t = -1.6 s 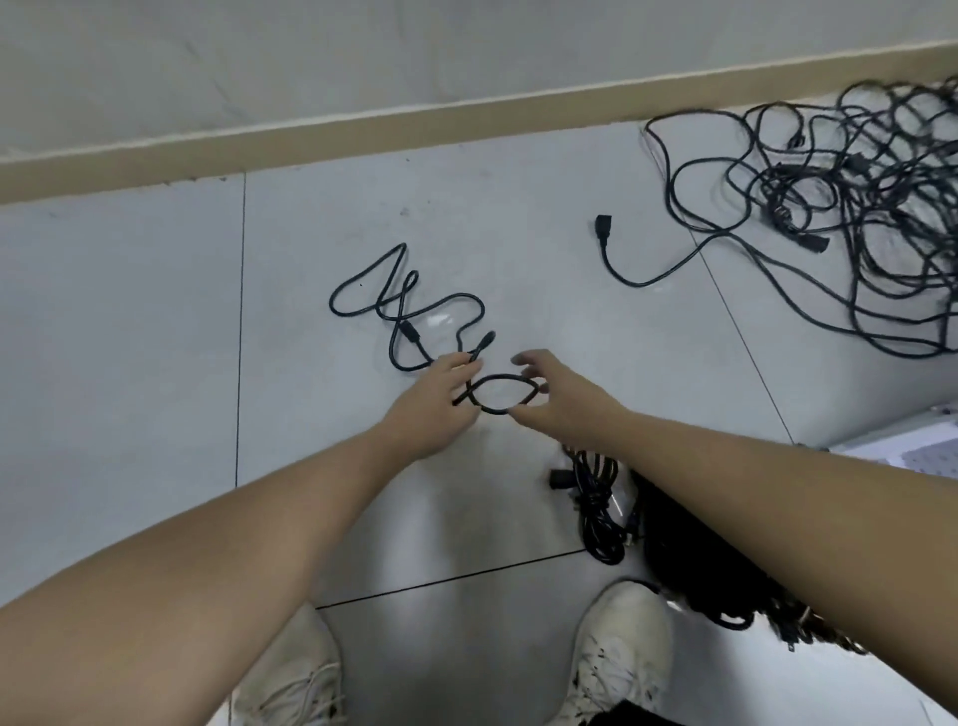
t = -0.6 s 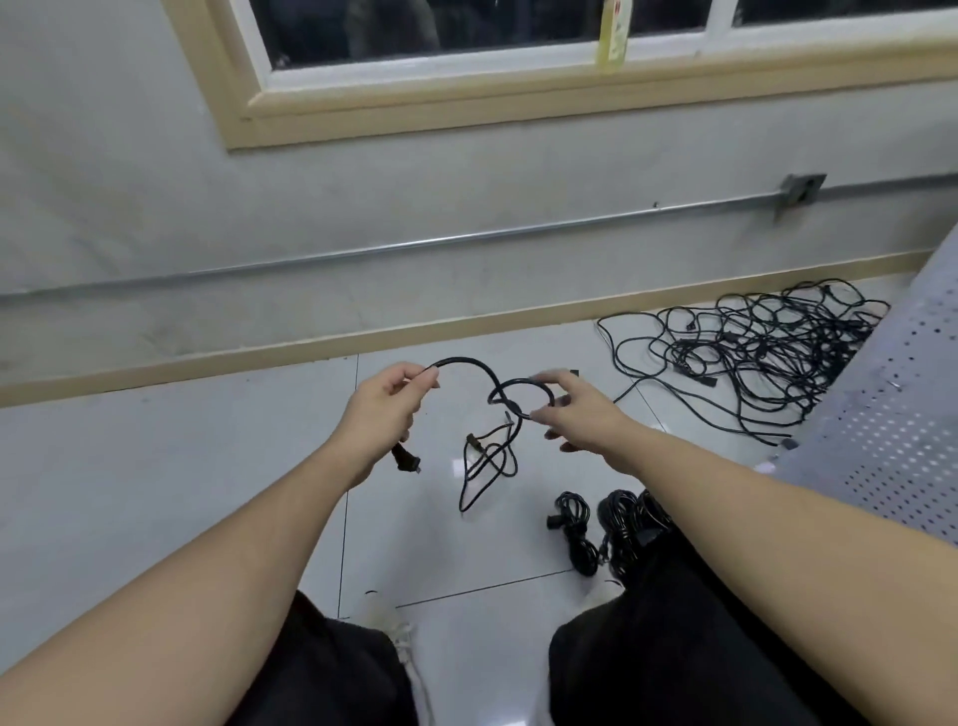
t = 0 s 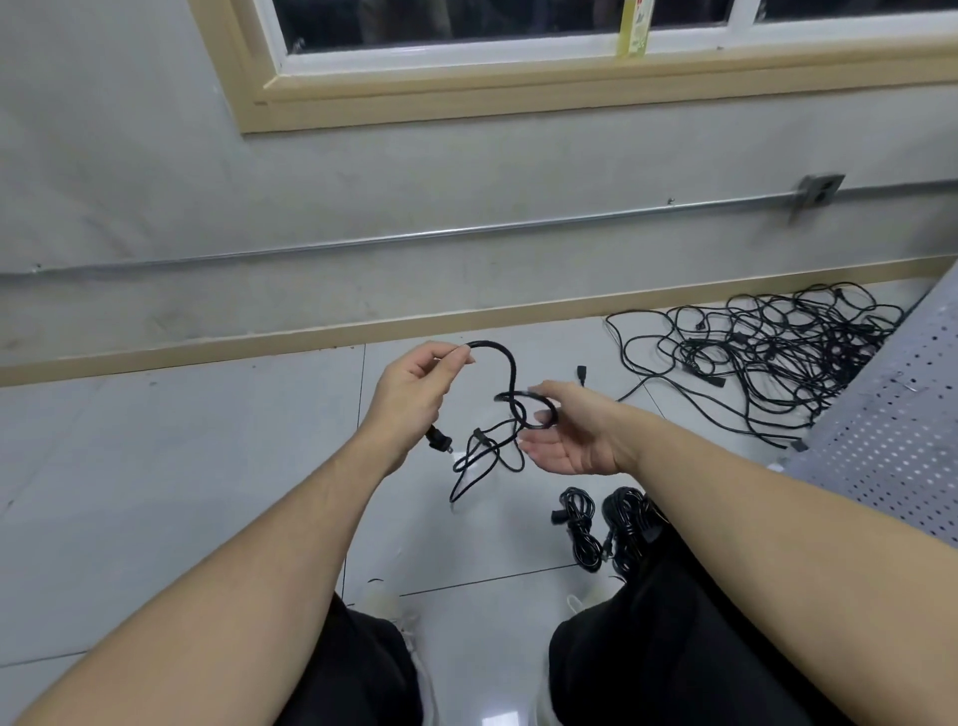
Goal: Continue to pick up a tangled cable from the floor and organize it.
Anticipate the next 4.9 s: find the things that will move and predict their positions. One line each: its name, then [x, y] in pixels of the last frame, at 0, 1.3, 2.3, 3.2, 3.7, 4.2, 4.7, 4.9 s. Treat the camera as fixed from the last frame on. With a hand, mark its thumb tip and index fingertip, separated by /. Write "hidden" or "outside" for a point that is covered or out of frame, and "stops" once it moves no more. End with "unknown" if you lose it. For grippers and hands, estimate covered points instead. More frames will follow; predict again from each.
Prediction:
black power cable: [501, 412] [521, 437] [548, 409] [462, 394] [494, 386] [535, 397] [556, 398] [560, 405]
left hand: [460, 351]/[470, 364] [513, 382]/[514, 387] [574, 403]/[560, 402] [444, 326]/[438, 313] [458, 337]/[475, 312] [551, 374]/[549, 356] [548, 395]/[559, 398] [553, 394]/[551, 413]
right hand: [524, 398]/[536, 422] [548, 340]/[517, 337] [594, 320]/[576, 337] [475, 438]/[504, 450] [547, 373]/[548, 387] [556, 335]/[570, 347] [566, 337]/[589, 344] [578, 329]/[598, 333]

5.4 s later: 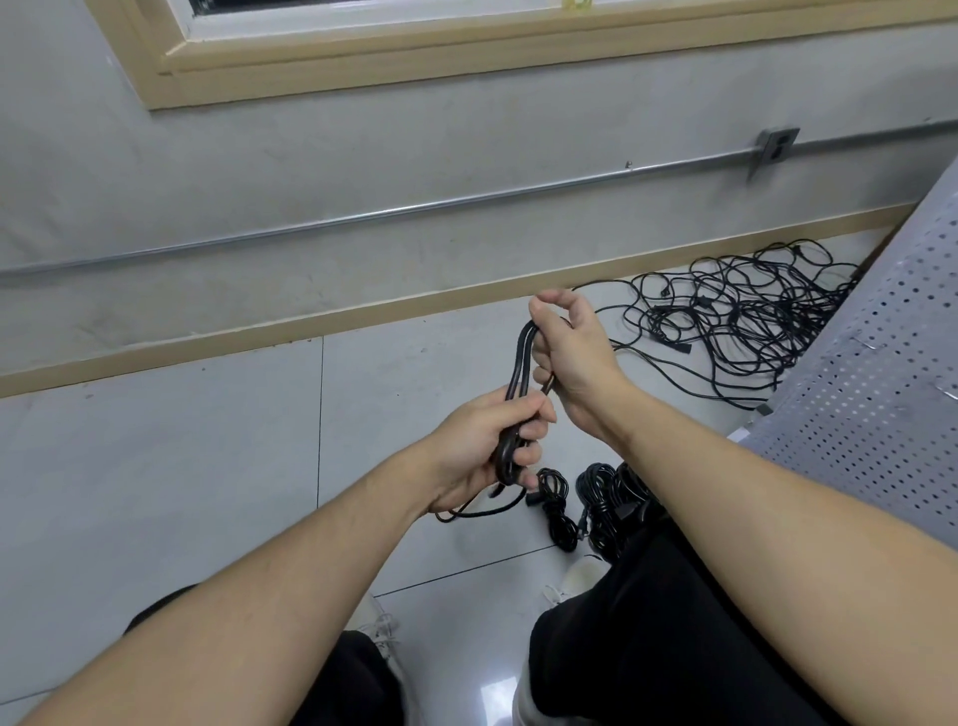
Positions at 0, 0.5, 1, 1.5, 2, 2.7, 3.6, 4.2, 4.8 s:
black power cable: [518, 404] [413, 365] [444, 377] [478, 386] [473, 380] [506, 391] [350, 328] [479, 382] [505, 400]
left hand: [543, 398]/[549, 417] [403, 319]/[423, 319] [454, 365]/[465, 377] [508, 396]/[480, 423] [469, 393]/[453, 422] [515, 400]/[518, 414] [367, 341]/[381, 333] [489, 341]/[498, 407] [525, 418]/[520, 429]
right hand: [535, 300]/[537, 303] [451, 429]/[452, 446] [488, 402]/[507, 416] [519, 324]/[512, 354] [523, 314]/[518, 339] [537, 293]/[559, 339] [465, 425]/[483, 440] [475, 333]/[511, 349] [505, 325]/[529, 326]

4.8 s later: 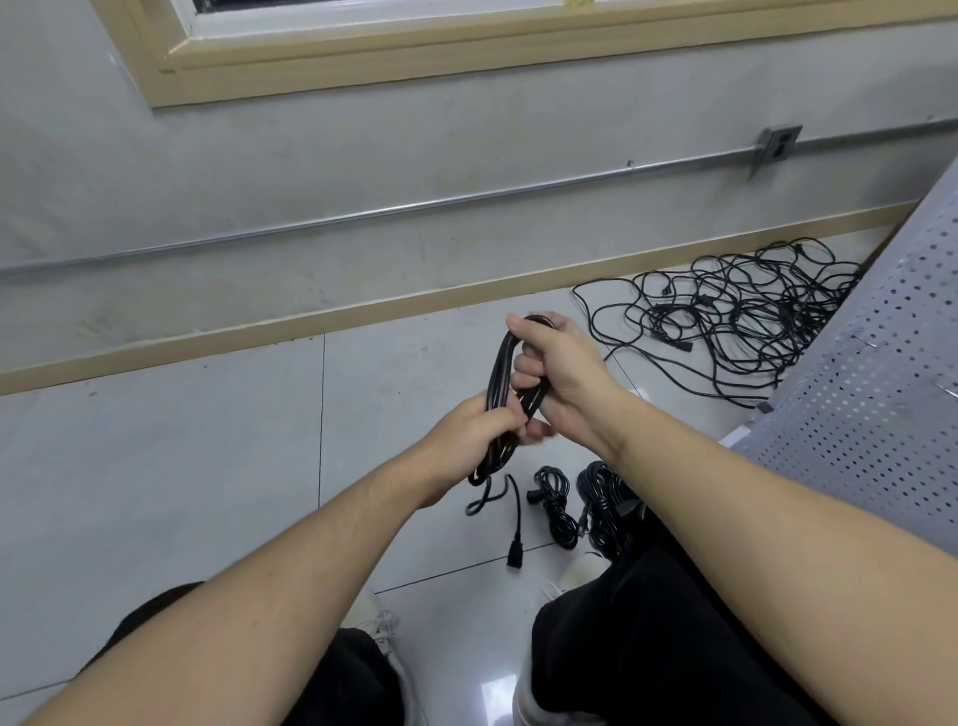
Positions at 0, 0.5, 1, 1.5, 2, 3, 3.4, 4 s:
black power cable: [506, 397] [420, 323] [387, 351] [493, 392] [527, 428] [455, 346] [455, 428] [472, 388]
left hand: [526, 415]/[521, 425] [441, 309]/[449, 313] [402, 359]/[420, 357] [524, 408]/[496, 434] [527, 477]/[501, 472] [444, 377]/[444, 320] [425, 432]/[434, 416] [459, 387]/[434, 403]
right hand: [506, 322]/[531, 323] [472, 442]/[445, 441] [485, 366]/[499, 387] [504, 332]/[523, 350] [526, 340]/[540, 357] [471, 390]/[479, 417] [466, 385]/[465, 390] [481, 407]/[493, 442]

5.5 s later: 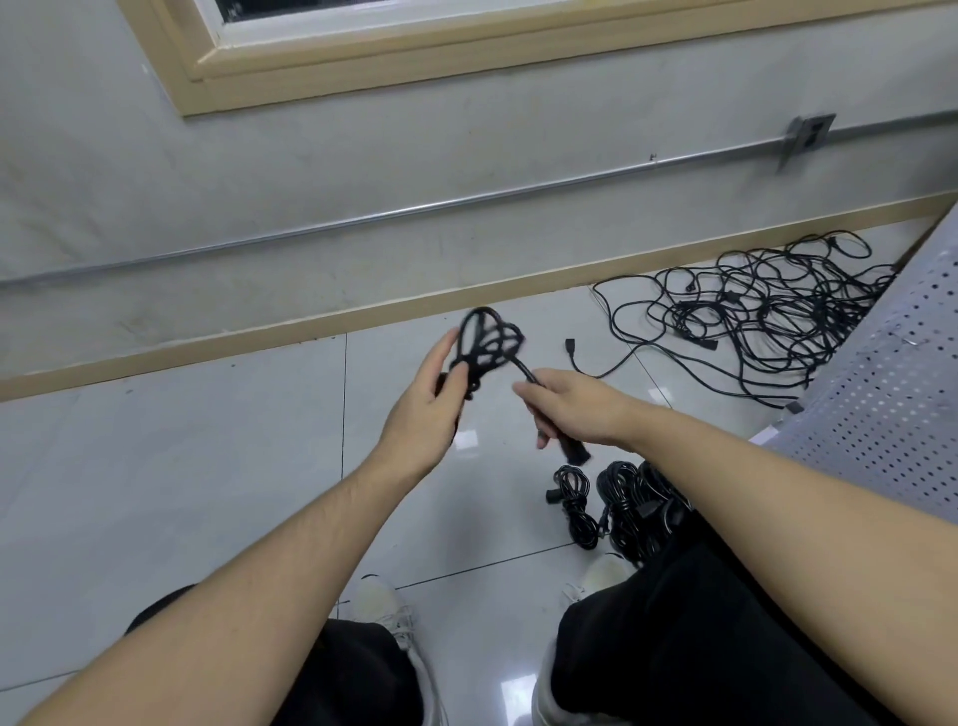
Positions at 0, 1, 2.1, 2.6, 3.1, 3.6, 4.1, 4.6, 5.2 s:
black power cable: [472, 364] [490, 379] [496, 400] [468, 392] [467, 383] [511, 391] [499, 413] [516, 400] [566, 401]
left hand: [463, 357]/[467, 326] [493, 374]/[474, 388] [489, 358]/[493, 363] [447, 349]/[452, 356] [450, 343]/[461, 345] [504, 366]/[518, 357] [532, 386]/[515, 358] [517, 367]/[519, 370] [609, 409]/[582, 412]
right hand: [515, 383]/[534, 410] [490, 341]/[512, 359] [505, 347]/[535, 337] [497, 330]/[498, 325] [488, 350]/[501, 300] [519, 373]/[504, 382] [515, 364]/[524, 384] [521, 345]/[528, 353] [593, 339]/[596, 357]

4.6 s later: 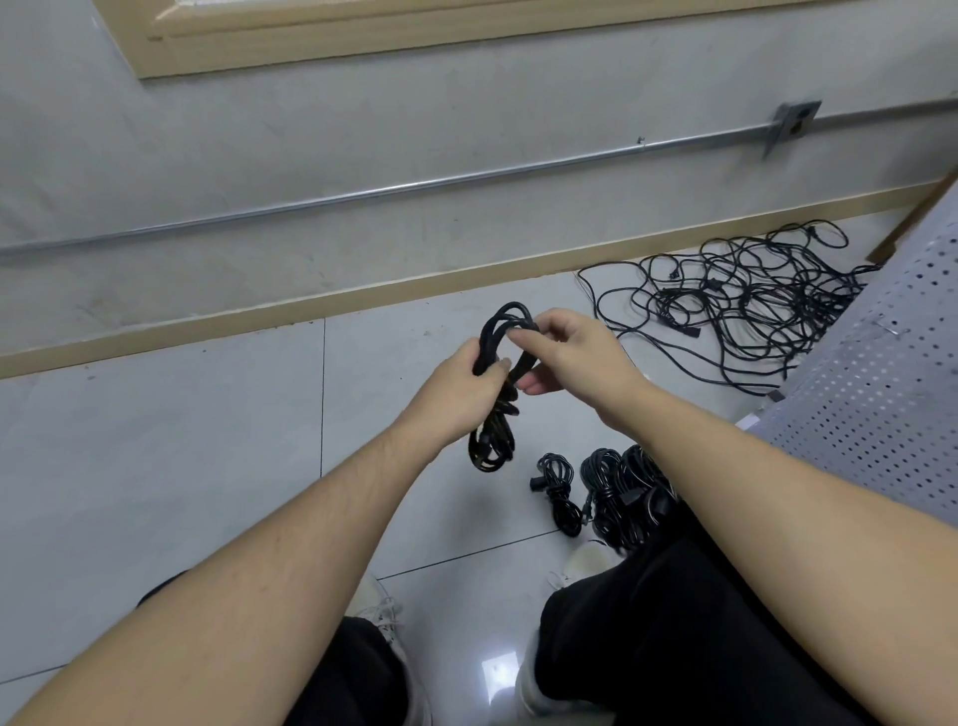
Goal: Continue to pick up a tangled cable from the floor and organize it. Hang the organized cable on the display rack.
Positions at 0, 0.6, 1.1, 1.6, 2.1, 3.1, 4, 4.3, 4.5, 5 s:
black power cable: [501, 389] [551, 390] [582, 466] [585, 481] [579, 469] stops
slim black cable bundle: hidden hidden hidden hidden [664, 470] [874, 318] hidden hidden hidden hidden
left hand: [505, 356]/[506, 358] [599, 399]/[571, 402] [603, 458]/[592, 459] [579, 457]/[576, 465] [674, 473]/[659, 471] [857, 349]/[892, 300] unknown
right hand: [510, 333]/[516, 341] [584, 327]/[586, 346] [597, 425]/[599, 423] [640, 412]/[633, 414] [679, 474]/[677, 462] [931, 255]/[908, 283] unknown

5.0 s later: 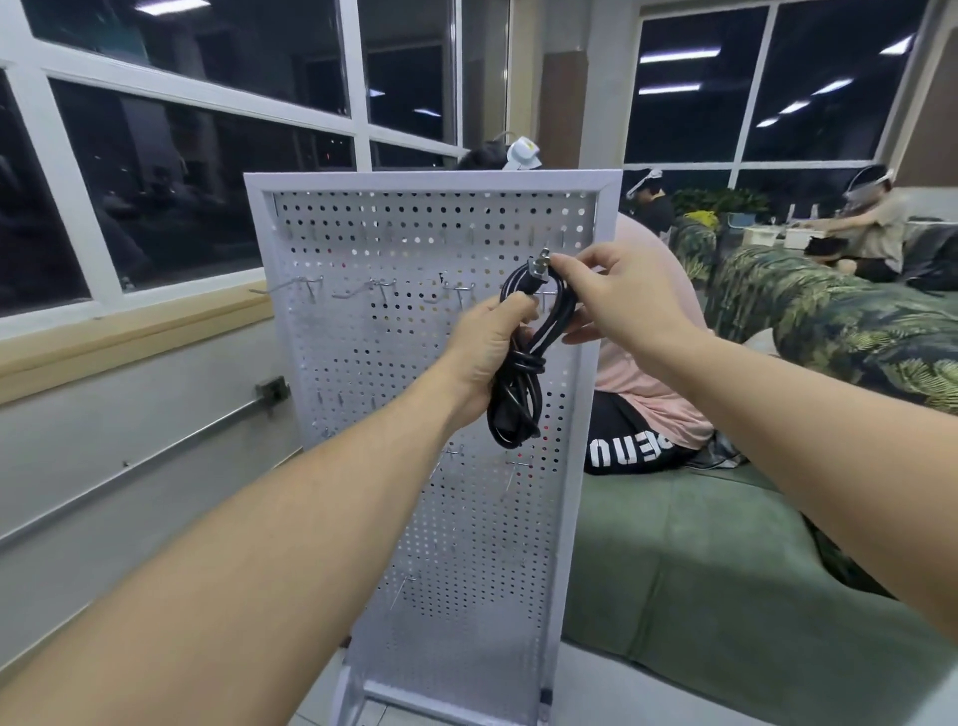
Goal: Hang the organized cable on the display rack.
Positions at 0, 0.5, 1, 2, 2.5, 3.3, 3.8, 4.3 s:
slim black cable bundle: [525, 356] [510, 371] [516, 386] stops
thick black cable bundle: outside outside outside outside outside [329, 613] [400, 423] [435, 326]
left hand: [540, 311]/[534, 318] [508, 318]/[529, 330] [411, 463]/[419, 453] outside outside [302, 583]/[291, 548] [372, 393]/[326, 333] [406, 286]/[382, 240]
right hand: [551, 256]/[557, 281] [554, 284]/[546, 307] [543, 463]/[557, 488] outside outside [325, 599]/[318, 599] [401, 409]/[409, 399] [442, 289]/[448, 291]

